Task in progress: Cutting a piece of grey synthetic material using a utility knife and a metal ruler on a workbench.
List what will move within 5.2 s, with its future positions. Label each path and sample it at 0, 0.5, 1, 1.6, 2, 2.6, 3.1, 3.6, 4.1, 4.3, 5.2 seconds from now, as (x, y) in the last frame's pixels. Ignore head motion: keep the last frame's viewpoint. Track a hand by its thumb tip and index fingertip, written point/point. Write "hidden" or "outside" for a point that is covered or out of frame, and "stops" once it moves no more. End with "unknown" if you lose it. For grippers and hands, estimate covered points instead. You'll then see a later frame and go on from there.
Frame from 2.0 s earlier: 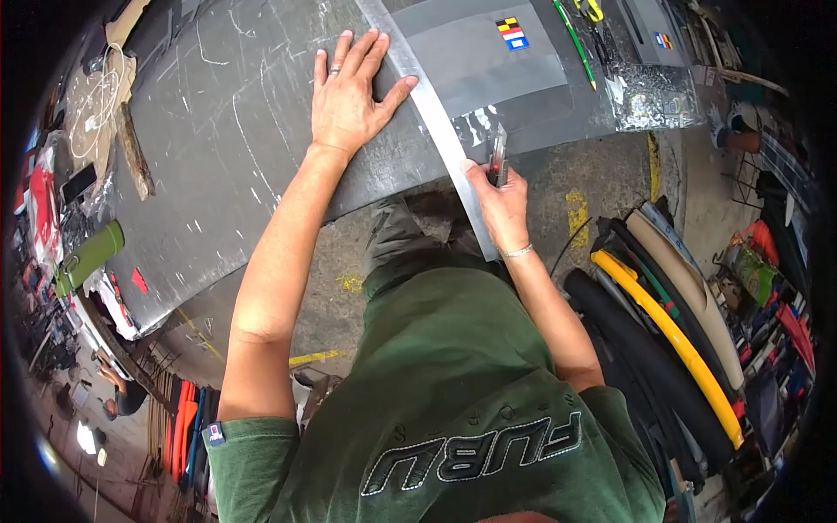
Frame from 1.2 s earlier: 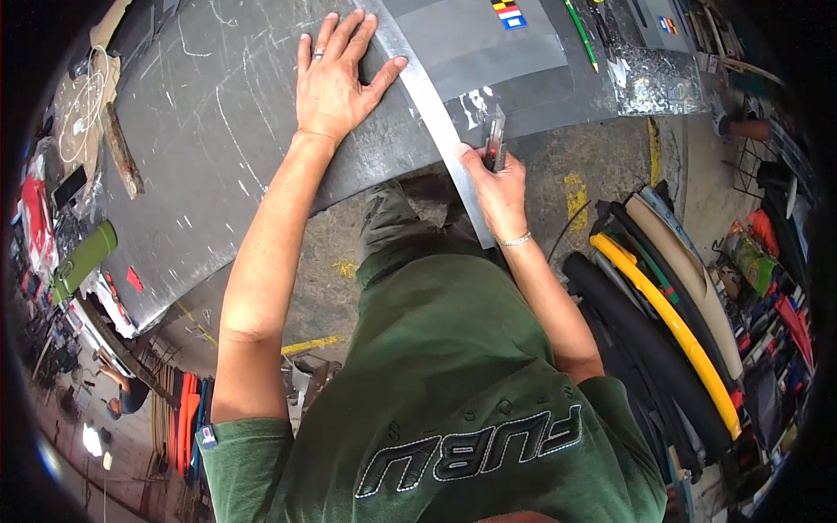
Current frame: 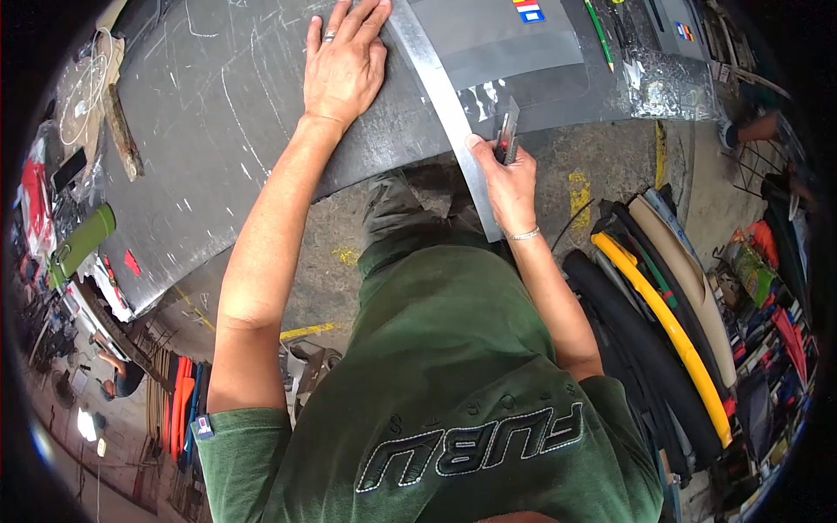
long metal ruler: (429, 65) (428, 63) (428, 63) (433, 72) (458, 74) (435, 83) (448, 83) (457, 83) (445, 84) stops
grey and red utility knife: (507, 136) (508, 135) (505, 135) (505, 139) (494, 116) (464, 109) (461, 110) (479, 113) (471, 114) (475, 113) (458, 76)
left hand: (380, 47)/(388, 3) (383, 47)/(389, 5) (407, 44)/(386, 3) (458, 93)/outside (452, 85)/outside (438, 87)/outside unknown
right hand: (474, 139)/(483, 158) (476, 138)/(485, 159) (473, 139)/(483, 158) (476, 140)/(487, 150) (512, 148)/(521, 100) (486, 139)/(479, 90) (487, 140)/(480, 89) (488, 141)/(476, 90) (493, 147)/(479, 93) (495, 141)/(484, 88) outside

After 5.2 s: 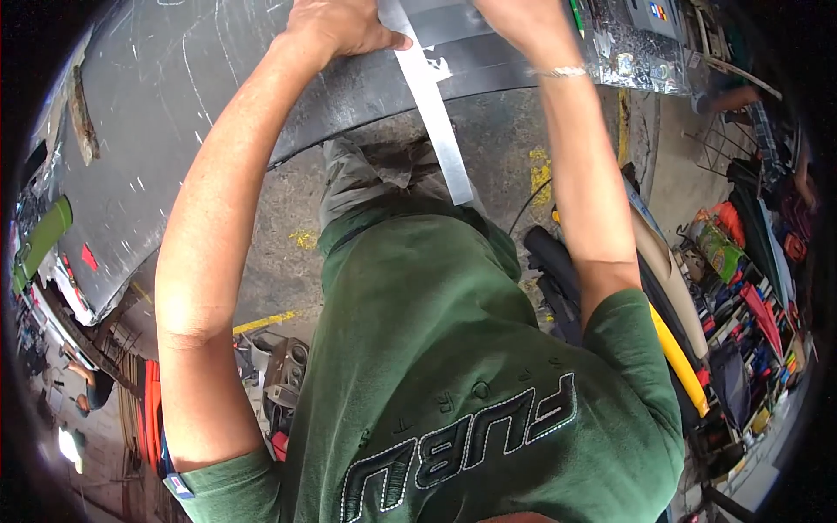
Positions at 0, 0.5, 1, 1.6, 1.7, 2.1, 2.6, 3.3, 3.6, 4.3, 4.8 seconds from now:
long metal ruler: (407, 43) (405, 46) (407, 48) (409, 50) (416, 46) (407, 40) (397, 34) (392, 13) (400, 15) outside outside
grey and red utility knife: (423, 35) (414, 17) (417, 21) (415, 26) (423, 23) (411, 22) outside (551, 90) (467, 119) (566, 148) (554, 154)
grey sheet with colourful flag patch: (451, 16) (451, 16) (451, 16) (451, 16) (451, 16) (451, 16) (451, 16) (451, 16) (451, 16) (385, 4) (431, 35)
right hand: outside outside outside outside outside outside outside (553, 122)/(537, 87) (453, 132)/(477, 109) (552, 136)/(562, 137) (537, 142)/(538, 147)

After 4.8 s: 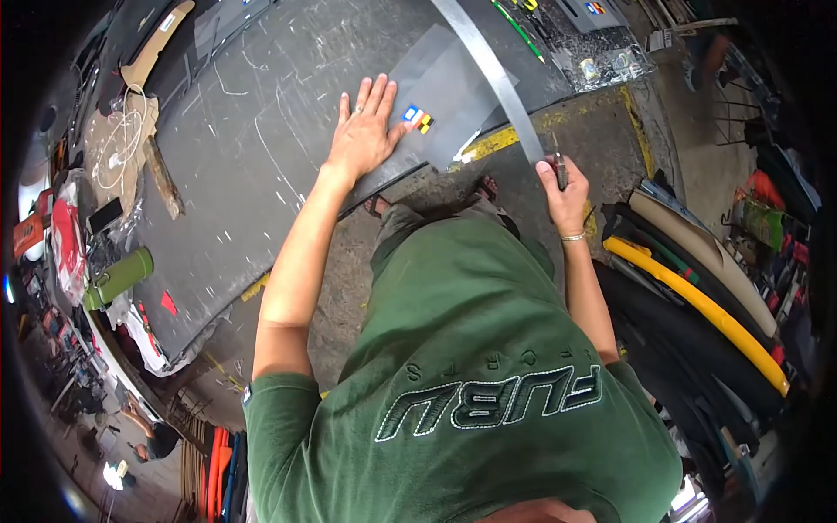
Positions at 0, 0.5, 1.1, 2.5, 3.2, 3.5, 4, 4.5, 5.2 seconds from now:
long metal ruler: (468, 33) (409, 65) (384, 85) (396, 90) stops
grey and red utility knife: (560, 167) (519, 169) (467, 169) stops
grey sheet with colourful flag patch: (437, 99) (454, 72) stops
left hand: (412, 123)/(397, 81) (371, 84)/(338, 62) (403, 101)/(365, 65) (408, 107)/(369, 66) (410, 113)/(364, 73) (411, 112)/(373, 70) (409, 110)/(375, 69) (410, 112)/(376, 66) (411, 112)/(378, 61)
right hand: (542, 161)/(547, 166) (501, 165)/(508, 160) (465, 176)/(472, 144) (473, 180)/(463, 139) stops

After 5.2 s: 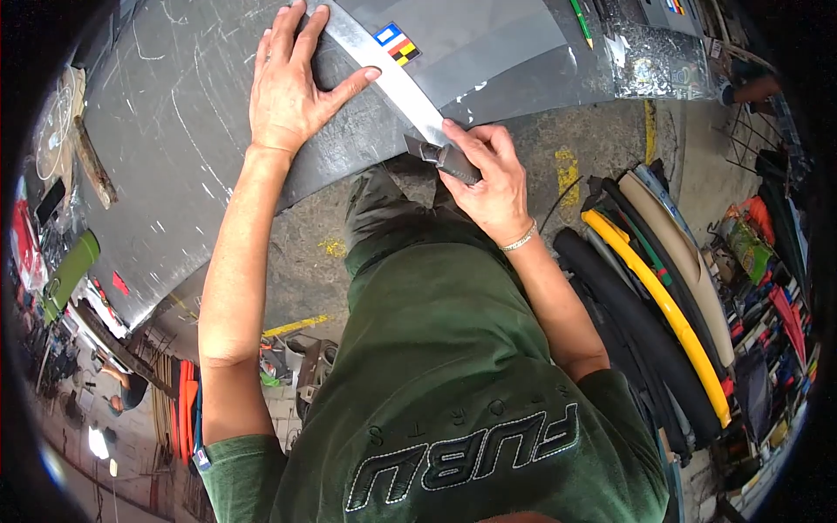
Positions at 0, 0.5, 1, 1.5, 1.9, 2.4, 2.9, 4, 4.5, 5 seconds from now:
long metal ruler: (358, 42) (357, 39) (360, 36) (358, 40) (382, 66) (394, 65) (390, 68) (393, 69) hidden hidden
grey and red utility knife: (449, 160) (452, 158) (455, 157) (453, 157) (485, 129) (454, 79) (398, 41) (383, 35) (385, 33) (405, 25)
left hand: (377, 86)/(336, 4) (320, 60)/(307, 9) (322, 61)/(307, 8) (383, 57)/(324, 10) (379, 44)/(325, 4) (394, 47)/(341, 1) (389, 50)/(343, 6) (387, 55)/(341, 8) unknown
right hand: (454, 173)/(450, 125) (456, 166)/(455, 125) (456, 163)/(456, 124) (450, 162)/(454, 122) (480, 140)/(486, 102) (465, 104)/(468, 51) (417, 59)/(394, 17) (416, 56)/(390, 15) (420, 57)/(386, 15) (415, 47)/(395, 0)

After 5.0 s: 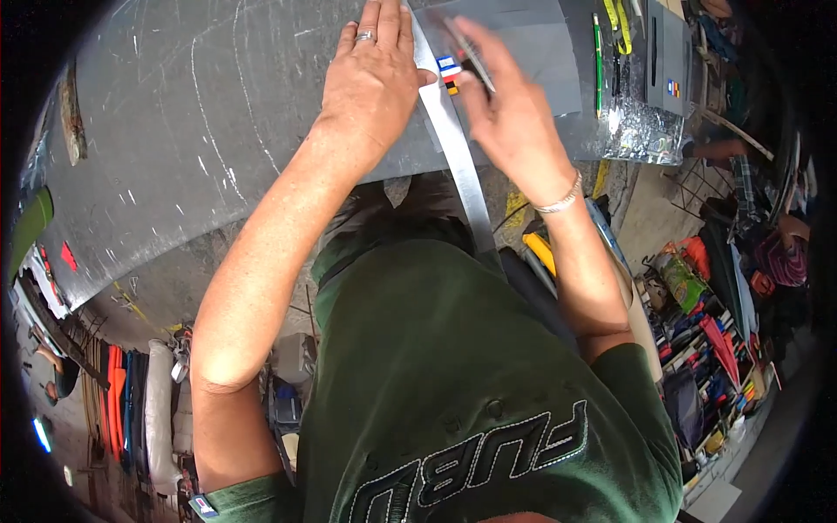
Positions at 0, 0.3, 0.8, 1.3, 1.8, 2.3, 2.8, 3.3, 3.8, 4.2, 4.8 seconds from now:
long metal ruler: hidden hidden (426, 87) (431, 89) hidden hidden hidden (430, 85) (327, 39) (237, 18) (227, 6)
grey and red utility knife: (471, 58) (586, 16) (488, 7) (421, 13) (422, 16) hidden hidden hidden (488, 63) (544, 19) (589, 8)
grey sheet with colourful flag patch: (504, 63) (504, 63) (504, 63) (504, 63) (504, 63) (504, 63) (504, 63) (504, 63) (454, 52) stops
right hand: (473, 81)/(471, 31) (682, 38)/outside outside outside outside outside outside outside (473, 80)/(501, 48) (525, 28)/(549, 2) (425, 22)/(419, 7)

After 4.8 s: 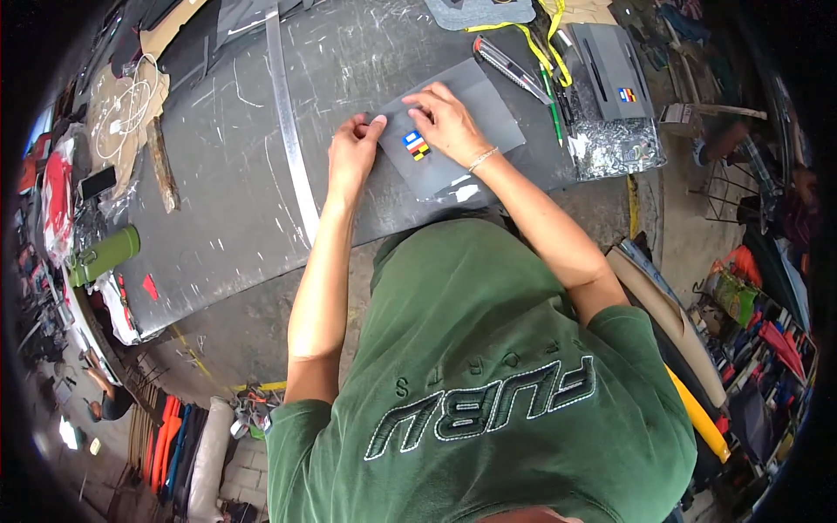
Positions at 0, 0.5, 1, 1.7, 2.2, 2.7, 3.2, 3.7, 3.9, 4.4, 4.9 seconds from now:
grey and red utility knife: (511, 69) (511, 69) (511, 69) (511, 69) (511, 69) (511, 69) (511, 69) (511, 69) (504, 65) (571, 73) (559, 199)
grey sheet with colourful flag patch: (447, 128) (442, 132) (444, 133) (438, 137) (427, 141) (430, 135) (430, 135) (430, 135) (429, 139) (422, 149) (422, 149)
thin grey offcut strip: hidden hidden (402, 98) (495, 77) (543, 94) (459, 155) (352, 44) hidden hidden hidden hidden
left hand: (382, 121)/(364, 118) (391, 113)/(378, 103) (391, 114)/(384, 103) (384, 112)/(384, 104) (367, 114)/(350, 101) (470, 167)/(465, 162) (357, 32)/(356, 34) (368, 116)/(351, 92) (386, 152)/(379, 119) (349, 224)/(323, 208) (330, 246)/(311, 241)
right hand: (415, 116)/(408, 106) (413, 112)/(402, 98) (408, 118)/(410, 109) (523, 47)/(522, 48) (573, 66)/(572, 66) (467, 146)/(471, 151) (490, 160)/(488, 159) (513, 106)/(526, 86) (515, 86)/(531, 66) (577, 100)/(584, 77) (574, 161)/(572, 123)

